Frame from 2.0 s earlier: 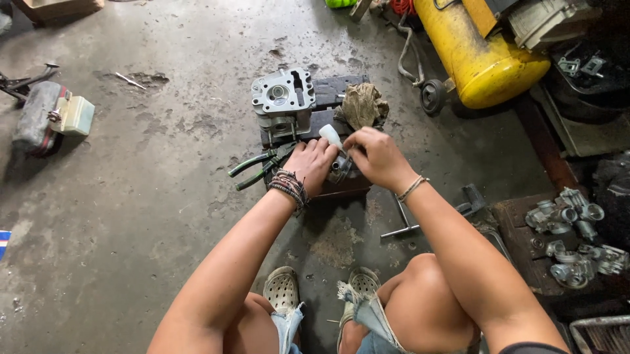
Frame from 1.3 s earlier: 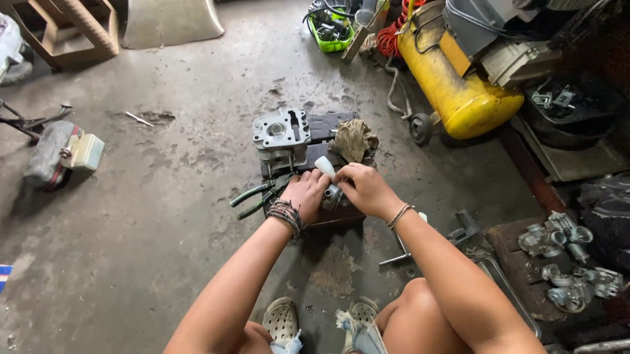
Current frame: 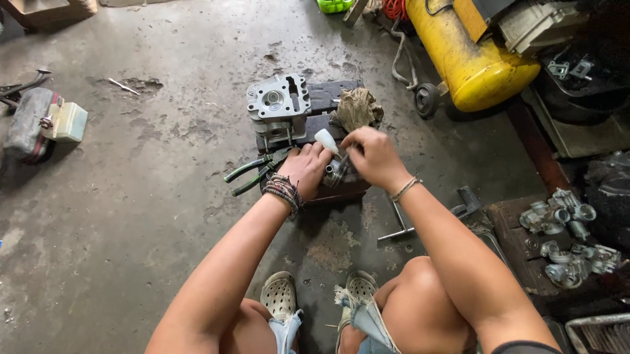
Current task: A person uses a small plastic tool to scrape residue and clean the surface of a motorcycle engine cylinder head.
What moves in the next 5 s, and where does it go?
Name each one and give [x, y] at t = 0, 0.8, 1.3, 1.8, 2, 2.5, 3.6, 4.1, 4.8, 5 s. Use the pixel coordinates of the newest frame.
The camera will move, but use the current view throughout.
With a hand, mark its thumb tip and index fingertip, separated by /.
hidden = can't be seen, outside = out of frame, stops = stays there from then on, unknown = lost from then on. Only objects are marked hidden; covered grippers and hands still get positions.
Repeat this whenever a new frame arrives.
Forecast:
left hand: [320, 181]/[325, 158] [330, 170]/[333, 161] [333, 169]/[336, 161] [331, 169]/[334, 161] [331, 169]/[333, 161] [325, 169]/[329, 161] [319, 172]/[329, 160] [321, 172]/[329, 162] [318, 179]/[328, 160] [314, 188]/[318, 160]
right hand: [350, 147]/[343, 147] [350, 155]/[344, 152] [356, 154]/[350, 151] [353, 156]/[347, 153] [355, 150]/[348, 148] [352, 149]/[346, 146] [348, 156]/[341, 153] [343, 158]/[339, 157] [360, 145]/[354, 137] [356, 147]/[354, 143]

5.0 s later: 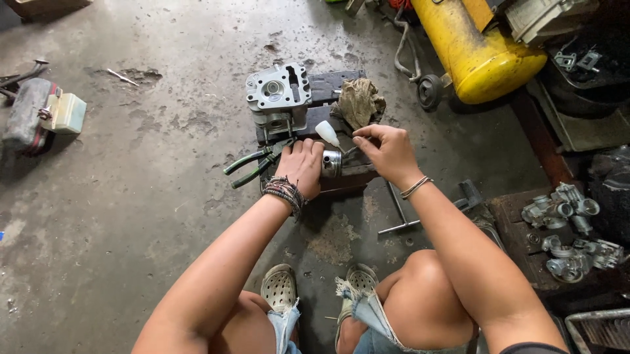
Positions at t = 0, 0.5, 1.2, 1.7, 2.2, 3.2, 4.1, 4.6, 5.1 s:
thin metal scraper tool: [353, 148] [332, 149] [335, 150] stops
right hand: [357, 139]/[355, 135] [345, 160]/[337, 150] [349, 169]/[336, 157] [351, 174]/[341, 163] [345, 169]/[340, 160] [347, 169]/[341, 157] [351, 173]/[342, 161] [348, 168]/[339, 158] [352, 173]/[342, 162]

